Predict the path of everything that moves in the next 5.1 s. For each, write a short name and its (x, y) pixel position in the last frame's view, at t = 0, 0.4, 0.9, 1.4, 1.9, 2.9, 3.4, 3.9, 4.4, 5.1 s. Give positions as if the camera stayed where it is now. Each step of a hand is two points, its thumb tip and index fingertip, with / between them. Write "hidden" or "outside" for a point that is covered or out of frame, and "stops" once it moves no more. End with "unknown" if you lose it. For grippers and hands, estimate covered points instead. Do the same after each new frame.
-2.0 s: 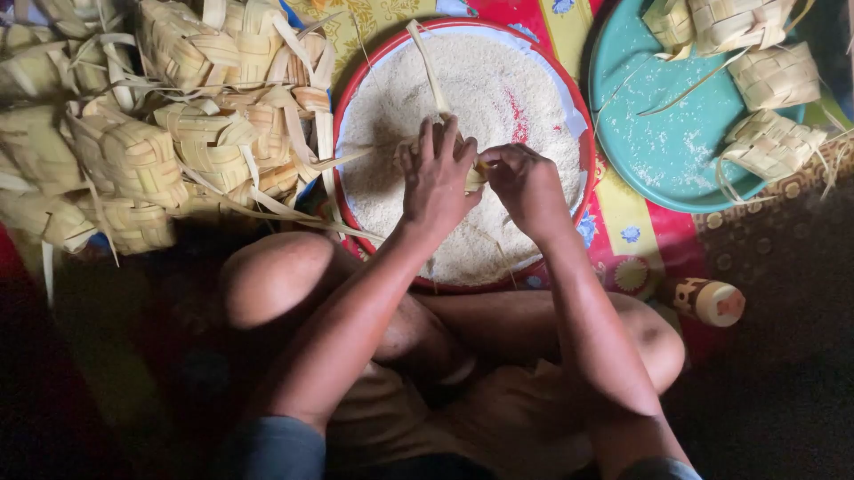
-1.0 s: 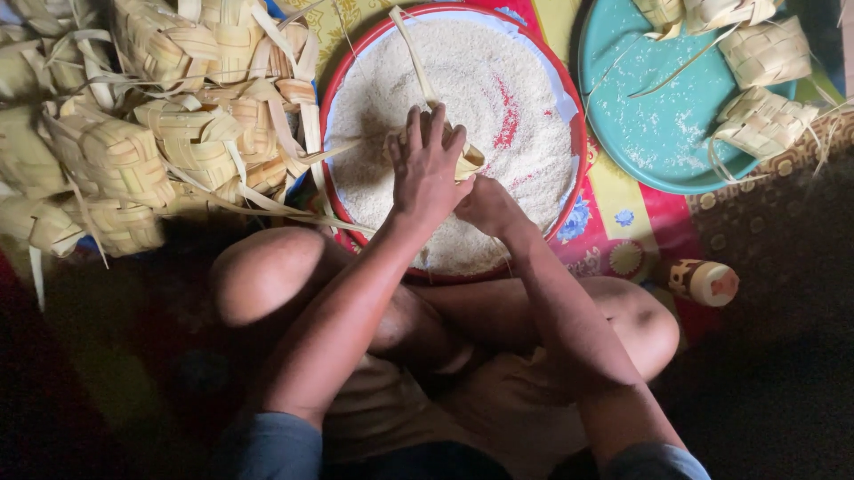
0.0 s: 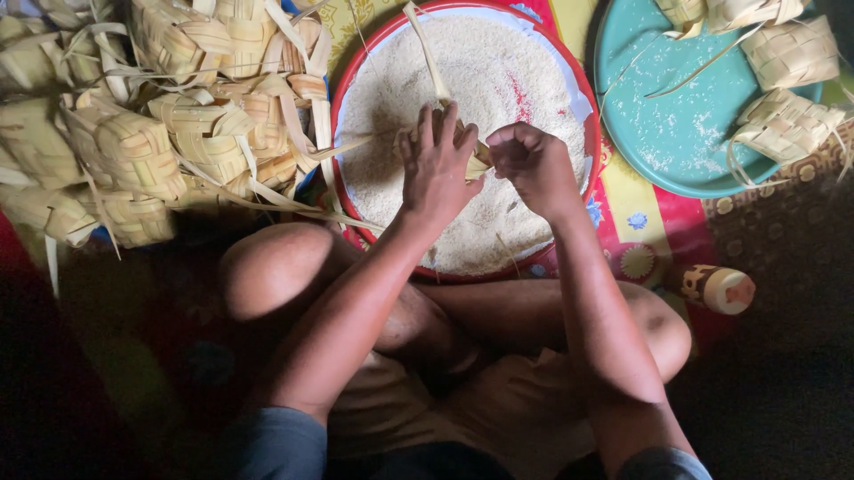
right hand: (499, 166)/(487, 143) (493, 161)/(486, 141) (515, 146)/(512, 131) (479, 195)/(487, 183) (474, 233)/(469, 215) (493, 159)/(487, 142) (500, 153)/(497, 140) (547, 218)/(547, 214) (468, 232)/(485, 218) (503, 155)/(504, 144)

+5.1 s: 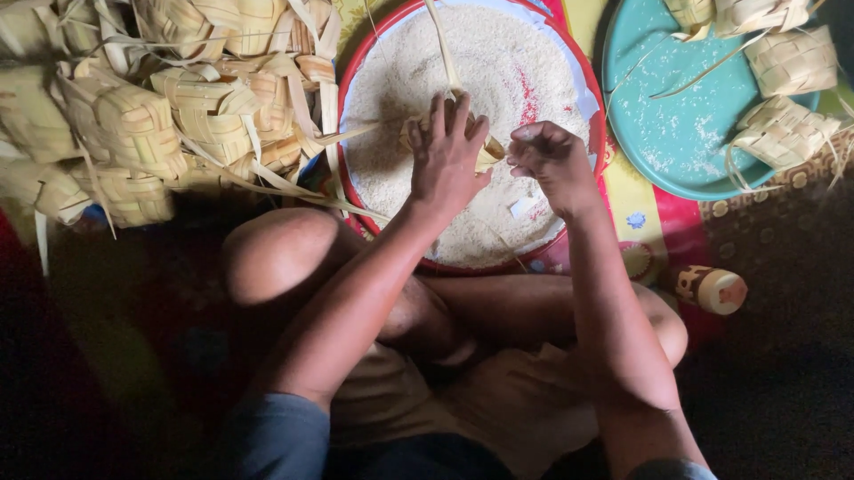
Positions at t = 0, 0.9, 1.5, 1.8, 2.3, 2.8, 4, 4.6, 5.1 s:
right hand: (512, 148)/(513, 136) (506, 141)/(497, 123) (514, 135)/(498, 122) (512, 137)/(497, 124) (537, 135)/(528, 119) (473, 201)/(474, 195) (550, 126)/(544, 128) (515, 139)/(508, 133) (513, 143)/(502, 132)

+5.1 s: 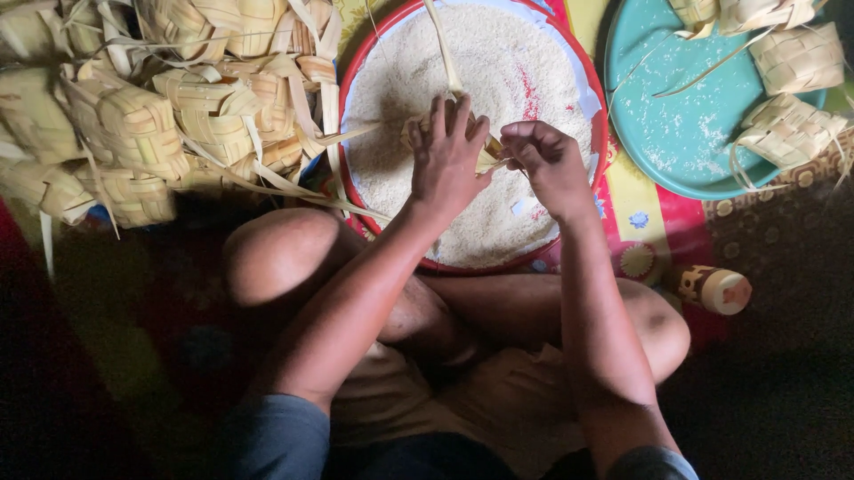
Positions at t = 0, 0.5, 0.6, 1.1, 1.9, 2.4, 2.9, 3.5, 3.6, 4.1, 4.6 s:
right hand: (514, 142)/(503, 131) (513, 146)/(498, 130) (514, 149)/(498, 131) (529, 149)/(516, 125) (518, 184)/(530, 157) (457, 214)/(478, 205) (462, 206)/(465, 192) (503, 150)/(509, 138) (496, 151)/(506, 140) (495, 144)/(504, 135) (500, 147)/(502, 134)

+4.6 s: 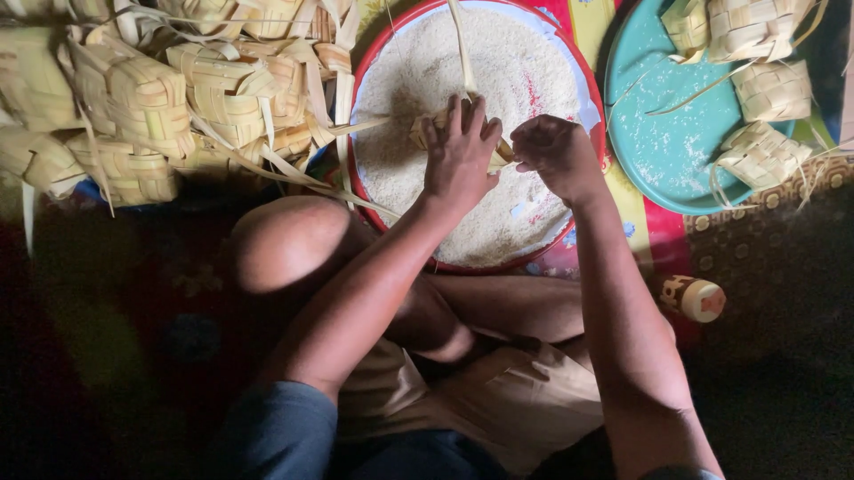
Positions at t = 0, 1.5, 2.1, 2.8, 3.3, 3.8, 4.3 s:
right hand: (510, 150)/(512, 137) (516, 146)/(510, 131) (530, 152)/(526, 142) (439, 217)/(454, 200) (505, 182)/(508, 177) (514, 140)/(519, 134) (505, 144)/(508, 133)

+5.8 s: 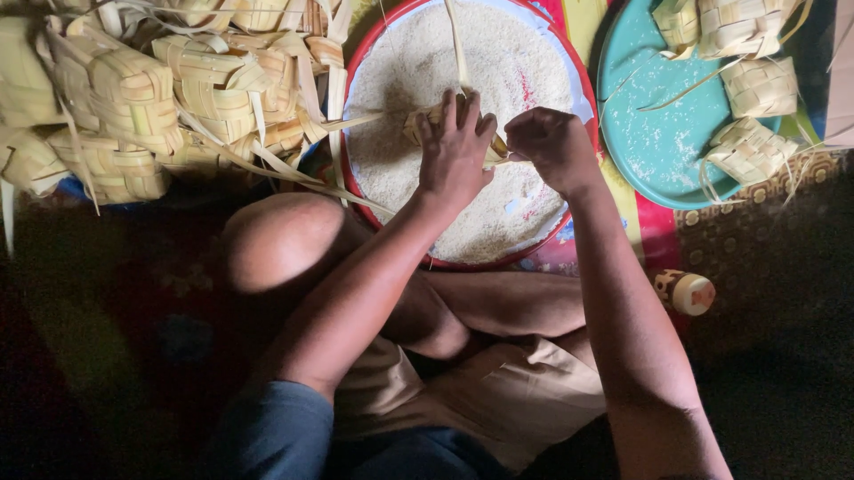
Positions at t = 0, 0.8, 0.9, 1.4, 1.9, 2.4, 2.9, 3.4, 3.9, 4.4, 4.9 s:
right hand: (506, 143)/(503, 128) (508, 142)/(505, 129) (507, 142)/(504, 129) (506, 140)/(504, 130) (505, 136)/(503, 127) (509, 133)/(502, 124) (506, 134)/(501, 127) (515, 127)/(506, 116) (446, 214)/(453, 195) (463, 211)/(460, 197) (513, 142)/(511, 130)

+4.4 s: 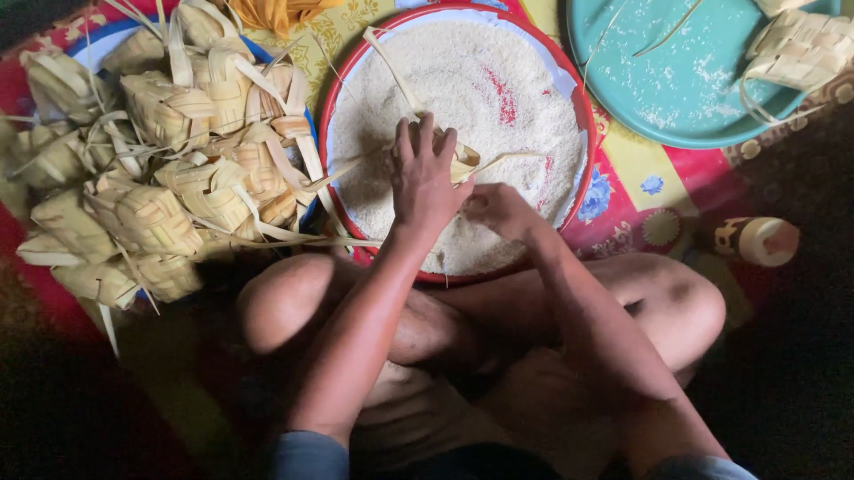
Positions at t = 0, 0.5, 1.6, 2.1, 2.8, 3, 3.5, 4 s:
right hand: (462, 226)/(457, 212) (482, 148)/(477, 137) (466, 156)/(454, 144) (492, 148)/(484, 142) (441, 235)/(449, 221) (467, 205)/(463, 198) (481, 162)/(475, 152) (482, 164)/(471, 148)

